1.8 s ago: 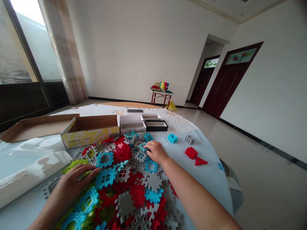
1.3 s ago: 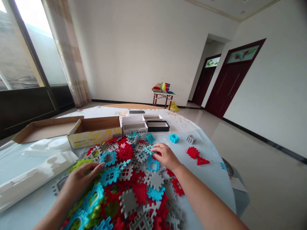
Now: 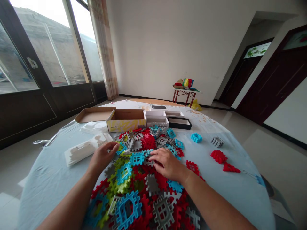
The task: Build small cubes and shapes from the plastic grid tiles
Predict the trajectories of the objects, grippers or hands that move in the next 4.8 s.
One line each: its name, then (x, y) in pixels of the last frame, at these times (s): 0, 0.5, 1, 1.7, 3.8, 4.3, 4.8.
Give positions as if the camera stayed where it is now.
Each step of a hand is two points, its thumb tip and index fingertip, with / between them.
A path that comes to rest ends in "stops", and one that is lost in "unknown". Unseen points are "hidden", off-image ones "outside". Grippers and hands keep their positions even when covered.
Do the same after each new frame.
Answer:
green square frame tile: hidden hidden (139, 177) (145, 173) (198, 155) (202, 157) (201, 155)
right hand: (155, 165)/(148, 161) (129, 185)/(125, 177) (163, 155)/(158, 152) (151, 174)/(144, 172) (194, 159)/(195, 151) (201, 154)/(201, 149) (193, 149)/(192, 144)

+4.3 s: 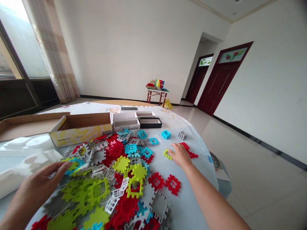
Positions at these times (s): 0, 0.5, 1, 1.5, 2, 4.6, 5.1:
right hand: (169, 150)/(170, 146) (162, 148)/(162, 142) (141, 150)/(139, 143) (110, 200)/(107, 193) (107, 195)/(100, 188) (131, 142)/(137, 132) (114, 151)/(124, 137)

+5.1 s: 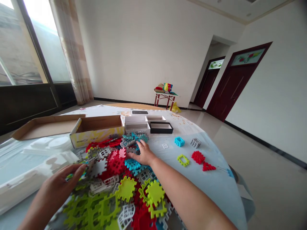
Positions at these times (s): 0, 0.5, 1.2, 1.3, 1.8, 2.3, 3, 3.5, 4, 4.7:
solid green tile: (155, 192) (155, 192) (140, 180) (136, 176) (150, 167) stops
green arched frame tile: (157, 207) (157, 207) (142, 201) (138, 195) (149, 205) stops
white arched lattice insert: hidden hidden hidden hidden hidden outside outside outside outside (168, 142)
left hand: (86, 171)/(85, 169) (88, 172)/(87, 168) (91, 167)/(89, 164) (91, 167)/(89, 164) (93, 161)/(89, 161) (87, 162)/(85, 161) (78, 155)/(78, 157) (92, 162)/(90, 161) (91, 163)/(94, 161) (90, 166)/(93, 163)
right hand: (128, 156)/(137, 142) (173, 202)/(163, 160) outside/(148, 186) outside/(145, 181) outside outside outside outside outside (169, 141)/(165, 140)

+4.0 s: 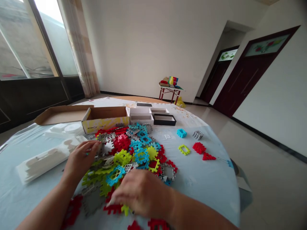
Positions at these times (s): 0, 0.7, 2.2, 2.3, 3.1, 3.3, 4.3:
gray window tile: (129, 168) (129, 168) (129, 168) (129, 168) (129, 172) (128, 172) (129, 177)
white arched lattice insert: (111, 202) (169, 133) stops
right hand: (114, 206)/(113, 203) (170, 132)/(166, 131) (167, 137)/(166, 132) (167, 137)/(166, 131) (131, 173)/(124, 168) (126, 178)/(121, 171) (121, 184)/(127, 172)

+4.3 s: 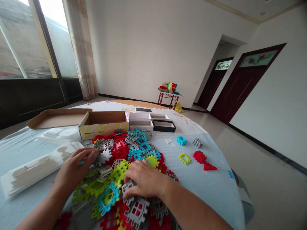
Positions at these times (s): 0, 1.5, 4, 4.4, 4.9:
blue frame tile: (141, 165) (141, 165) (141, 165) (141, 165) (152, 158)
gray window tile: (128, 190) (130, 191) (198, 141) stops
right hand: (120, 199)/(126, 185) (145, 180)/(140, 177) (199, 136)/(197, 133) (153, 163)/(150, 157) (156, 156)/(153, 149)

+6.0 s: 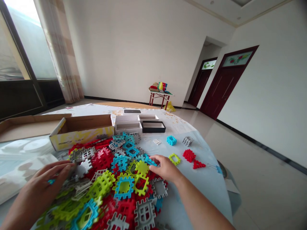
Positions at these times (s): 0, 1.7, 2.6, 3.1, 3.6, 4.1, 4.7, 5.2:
solid green tile: (142, 168) (142, 168) (140, 168) (166, 157) (175, 157) (174, 161) stops
green arched frame tile: (141, 184) (141, 184) (141, 184) (141, 184) (141, 184) (141, 184) (142, 181) (148, 177)
blue frame tile: (150, 161) (171, 139) (168, 136) stops
left hand: (69, 172)/(73, 166) (68, 172)/(72, 166) (72, 170)/(75, 165) (70, 171)/(73, 165) (69, 171)/(73, 165) (71, 171)/(74, 167) (74, 172)/(76, 166) (51, 185)/(53, 181)
right hand: (150, 168)/(148, 160) (171, 145)/(175, 137) (142, 172)/(143, 159) (163, 161)/(166, 149) (172, 161)/(176, 151) (168, 161)/(168, 149) (144, 201)/(141, 184) (152, 182)/(147, 180)

